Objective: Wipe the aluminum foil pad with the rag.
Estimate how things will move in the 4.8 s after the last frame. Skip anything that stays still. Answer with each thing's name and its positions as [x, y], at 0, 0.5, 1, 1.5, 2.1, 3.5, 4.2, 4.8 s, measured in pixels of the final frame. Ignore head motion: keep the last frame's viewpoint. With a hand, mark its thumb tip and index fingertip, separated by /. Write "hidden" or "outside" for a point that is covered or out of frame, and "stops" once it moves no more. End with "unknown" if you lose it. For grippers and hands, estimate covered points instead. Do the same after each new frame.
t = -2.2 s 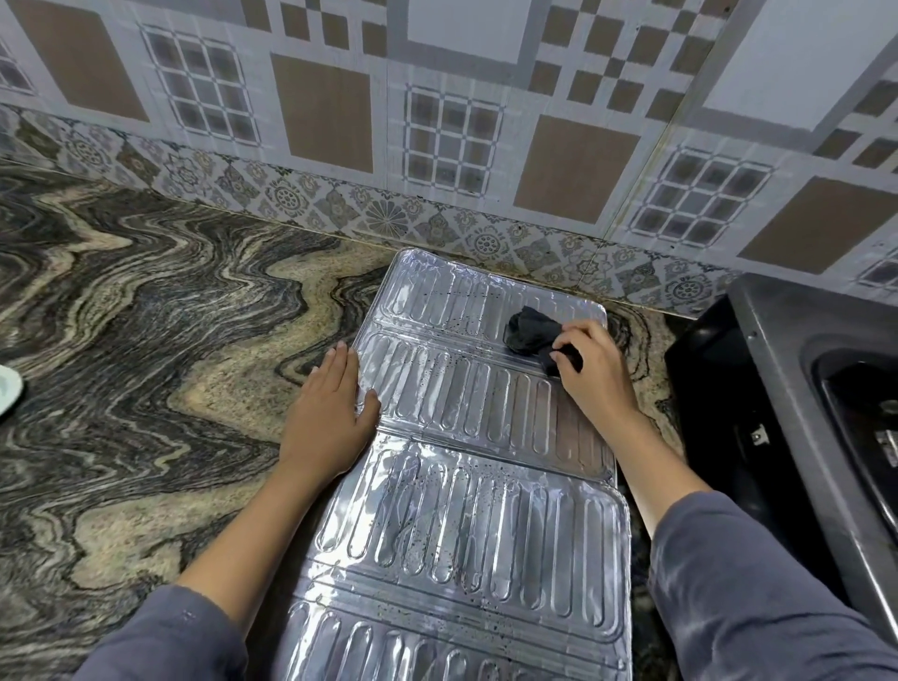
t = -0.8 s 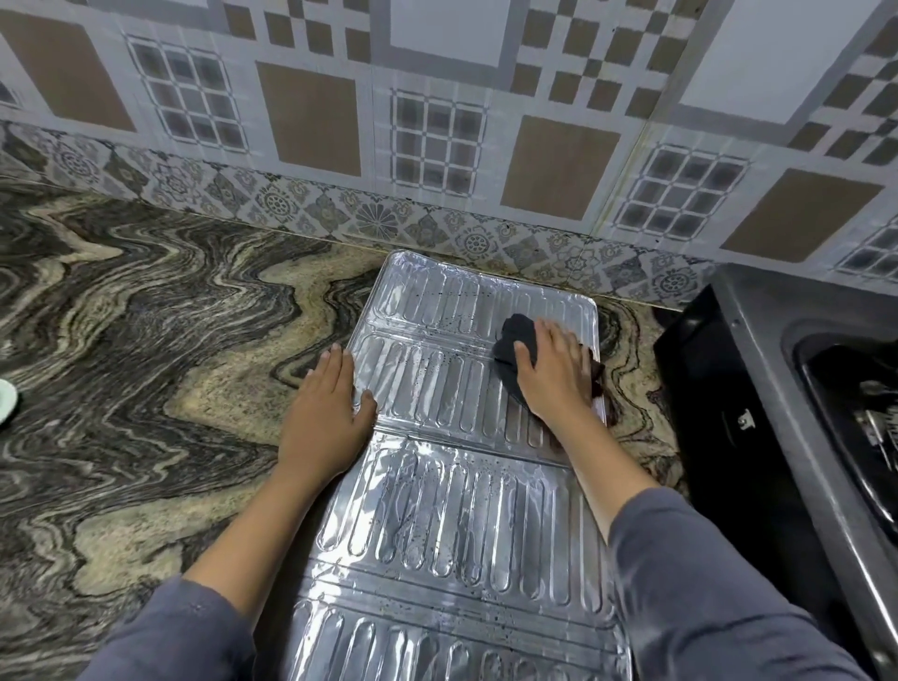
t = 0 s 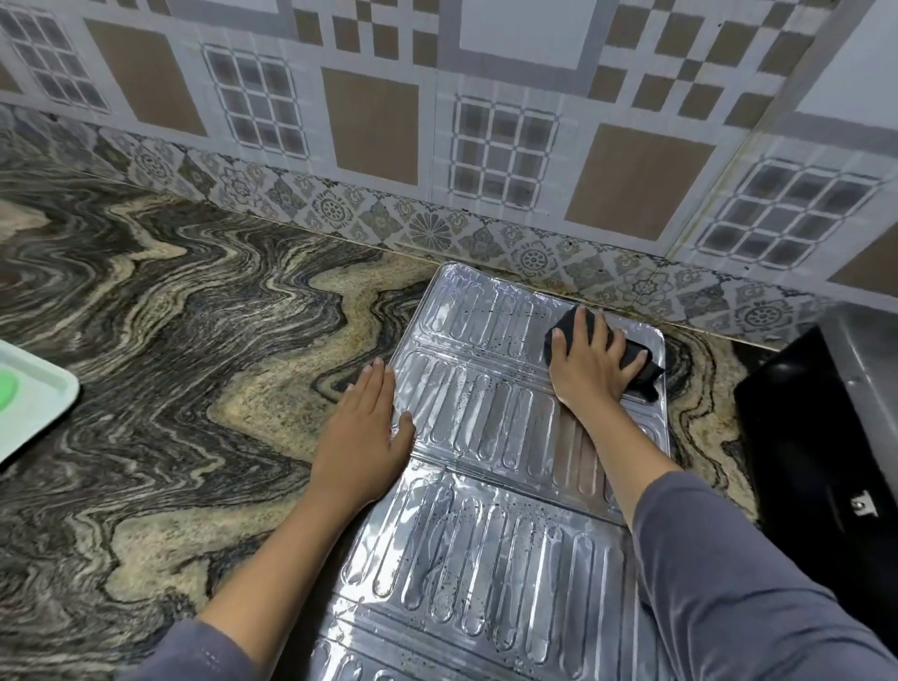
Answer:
dark gray rag: [595, 352] [511, 308] [482, 319] [597, 377] [532, 380] [564, 449] [460, 420] [382, 415]
left hand: [412, 411]/[391, 360] [409, 406]/[388, 357] [408, 406]/[387, 354] [409, 409]/[389, 360] [386, 444]/[374, 384] [374, 463]/[366, 406] [345, 532]/[338, 461] [343, 530]/[336, 458]
right hand: [559, 329]/[581, 308] [473, 296]/[493, 273] [455, 327]/[446, 296] [565, 355]/[590, 332] [501, 361]/[524, 332] [531, 434]/[557, 399] [428, 410]/[437, 369] [365, 388]/[361, 359]

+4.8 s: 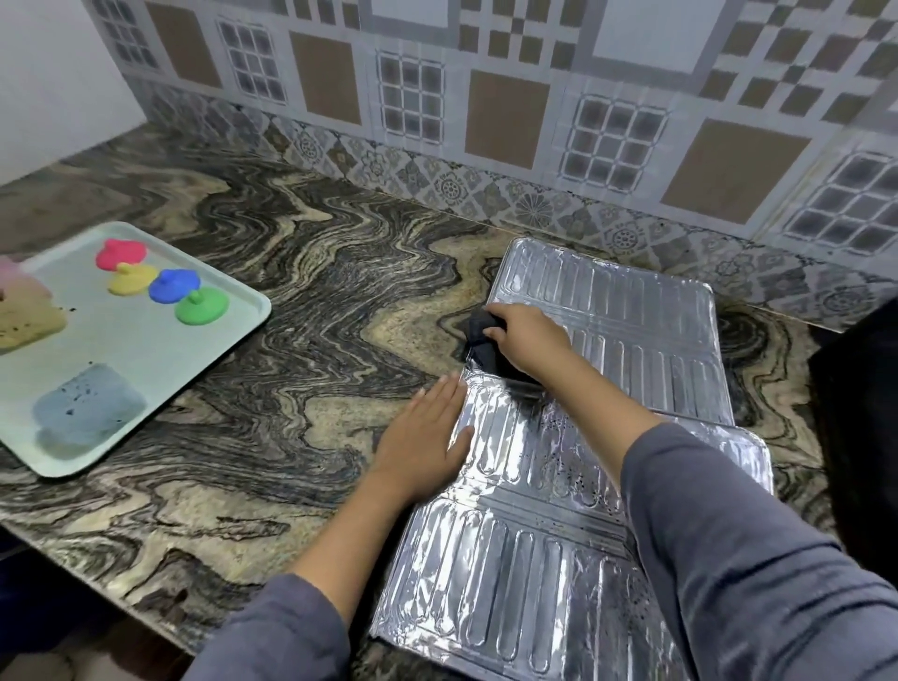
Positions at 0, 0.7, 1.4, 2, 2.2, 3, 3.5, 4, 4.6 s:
dark gray rag: [498, 347] [515, 403] [542, 415] [503, 420] [526, 442] [698, 513] [693, 516] [546, 484] [510, 472]
left hand: [472, 422]/[465, 372] [471, 422]/[463, 374] [470, 421]/[464, 374] [461, 417]/[461, 376] [462, 417]/[463, 375] [466, 421]/[465, 379] [455, 500]/[454, 444] [454, 499]/[453, 442] [431, 574]/[431, 496]
right hand: [489, 323]/[483, 302] [500, 390]/[514, 356] [529, 405]/[543, 367] [495, 409]/[487, 372] [518, 436]/[510, 399] [675, 495]/[725, 472] [671, 499]/[713, 471] [514, 462]/[548, 423] [479, 467]/[496, 418]

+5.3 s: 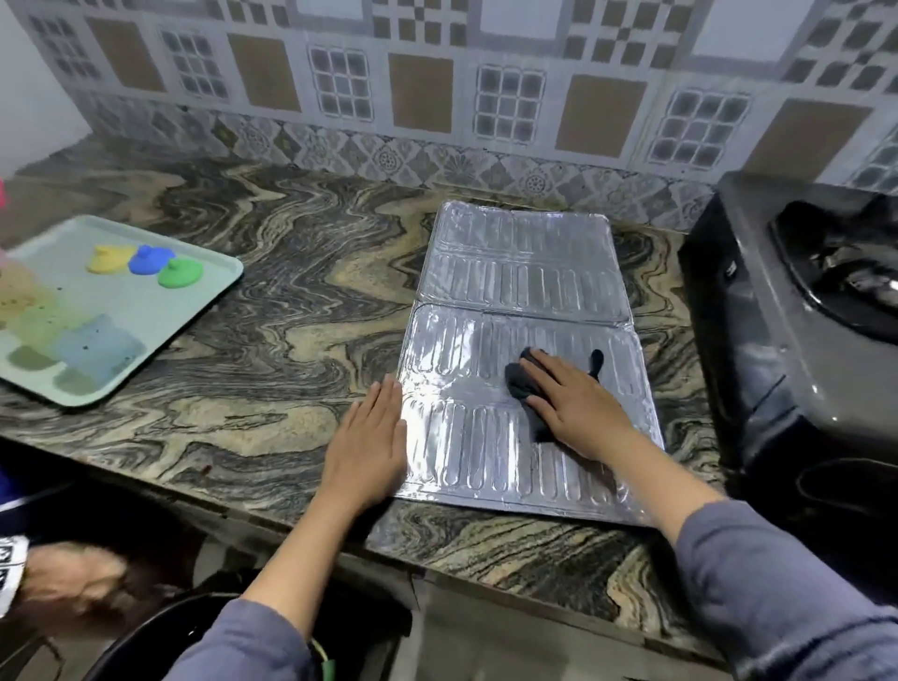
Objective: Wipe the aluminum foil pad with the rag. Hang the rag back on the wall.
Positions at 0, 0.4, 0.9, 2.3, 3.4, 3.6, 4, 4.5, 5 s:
dark gray rag: [544, 392] [608, 426] [595, 445] [562, 502] [518, 487] [502, 470] [537, 371] [670, 280] outside
left hand: [402, 416]/[395, 374] [402, 418]/[396, 376] [399, 429]/[395, 382] [379, 451]/[386, 406] [374, 449]/[385, 412] [431, 440]/[436, 400] [511, 330]/[522, 267] [640, 183]/[631, 164] outside
right hand: [522, 394]/[520, 358] [579, 419]/[598, 384] [572, 439]/[596, 402] [546, 511]/[543, 455] [515, 451]/[525, 433] [509, 431]/[523, 425] [579, 292]/[585, 287] [754, 178]/[758, 160] outside

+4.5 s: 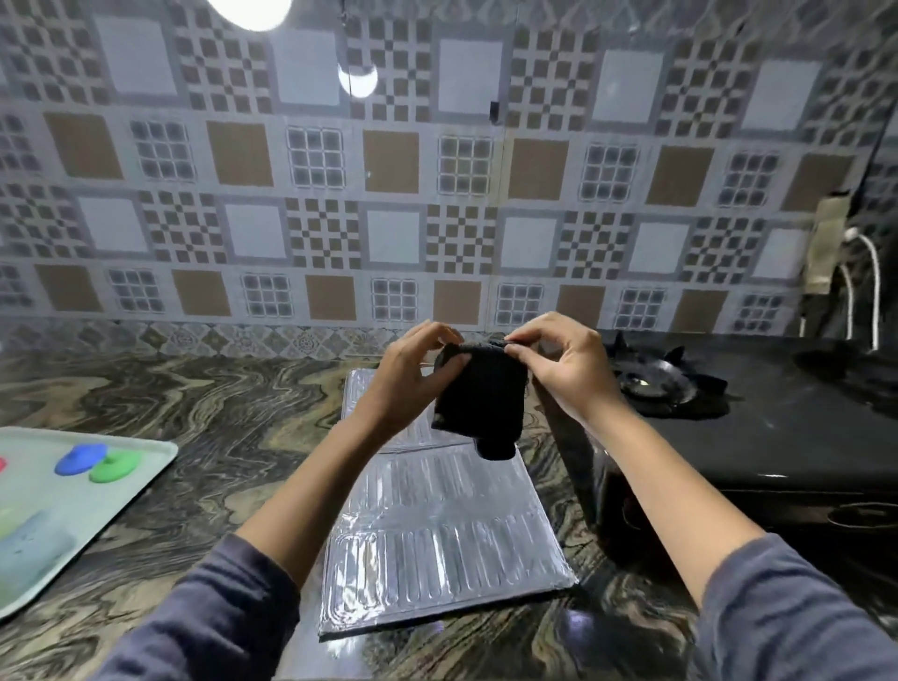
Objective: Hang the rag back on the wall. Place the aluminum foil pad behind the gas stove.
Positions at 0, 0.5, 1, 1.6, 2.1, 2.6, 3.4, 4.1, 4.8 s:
dark gray rag: [483, 397] [529, 308] [517, 286] [504, 246] [487, 169] [479, 154] [483, 160] stops
left hand: [461, 355]/[456, 347] [514, 253]/[513, 249] [502, 227]/[512, 227] [489, 229]/[497, 196] [467, 148]/[476, 118] [467, 141]/[471, 111] [474, 156]/[477, 130] [421, 164]/[407, 143] [362, 489]/[336, 483]
right hand: [507, 348]/[505, 341] [567, 248]/[575, 256] [553, 260]/[556, 253] [529, 223]/[524, 203] [514, 137]/[507, 115] [499, 129]/[501, 111] [496, 138]/[498, 126] [456, 137]/[451, 117] [352, 445]/[335, 431]

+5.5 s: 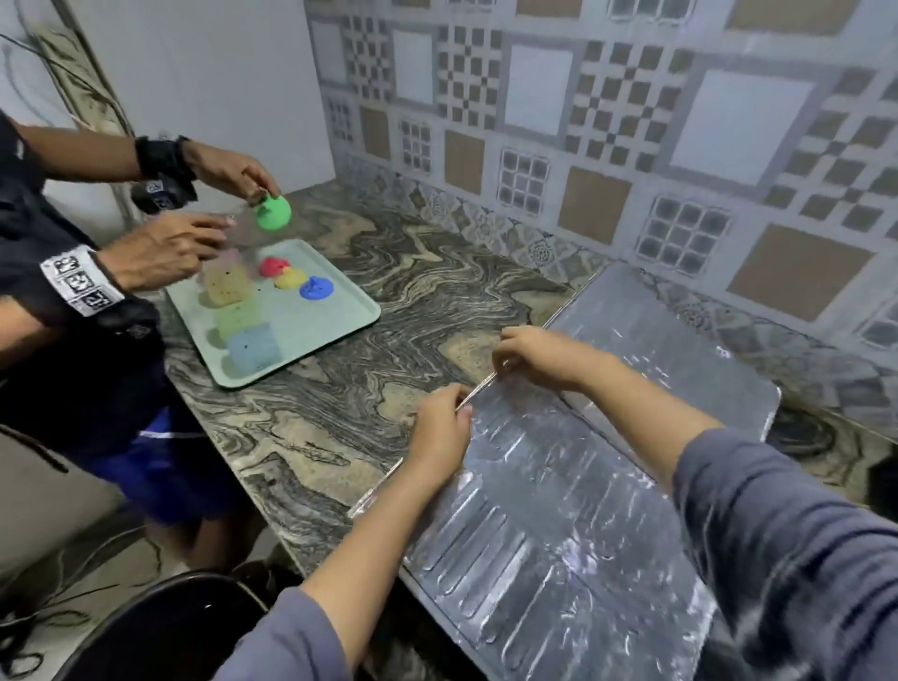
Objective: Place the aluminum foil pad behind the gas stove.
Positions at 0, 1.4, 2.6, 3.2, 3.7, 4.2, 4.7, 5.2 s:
folding aluminum foil pad: [589, 470] [628, 338] [615, 225] [693, 220] [808, 260] outside outside outside
left hand: [468, 410]/[472, 399] [520, 223]/[535, 206] [410, 177]/[376, 164] [493, 173]/[510, 167] [611, 157]/[633, 154] [741, 163]/[764, 172] outside/[890, 188] outside
right hand: [517, 368]/[500, 372] [660, 202]/[617, 188] [636, 153]/[600, 137] [753, 123]/[710, 123] [897, 173]/[865, 169] outside outside outside

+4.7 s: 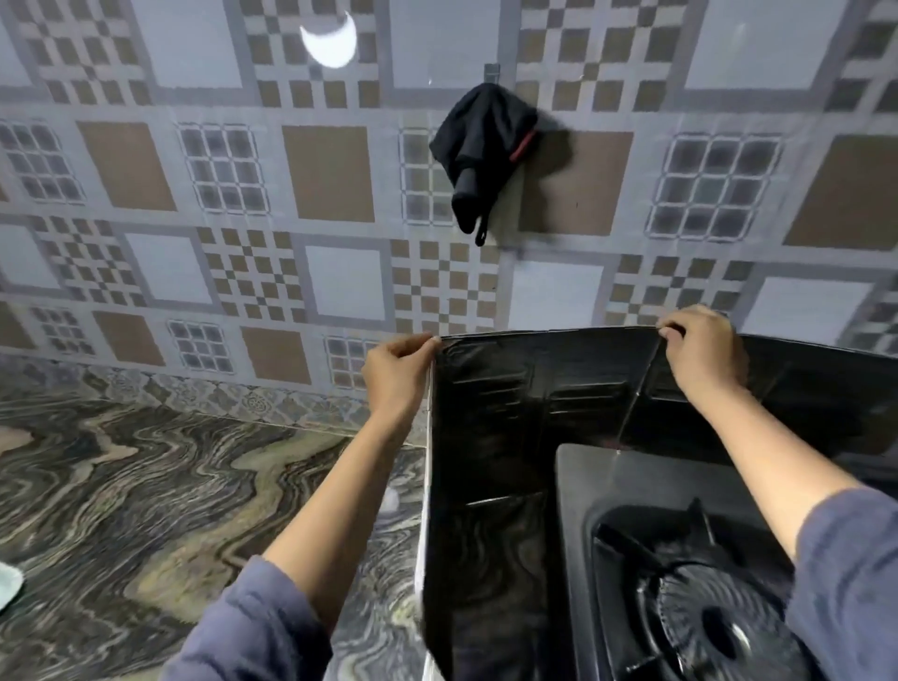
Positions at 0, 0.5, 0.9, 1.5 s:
folding aluminum foil pad: [610, 407] [694, 404] [719, 402] [705, 392]
left hand: [440, 335]/[433, 333] [529, 323]/[521, 323] [571, 325]/[561, 317] [565, 319]/[559, 312]
right hand: [676, 324]/[663, 326] [669, 331]/[655, 322] [704, 320]/[695, 312] [697, 320]/[695, 318]

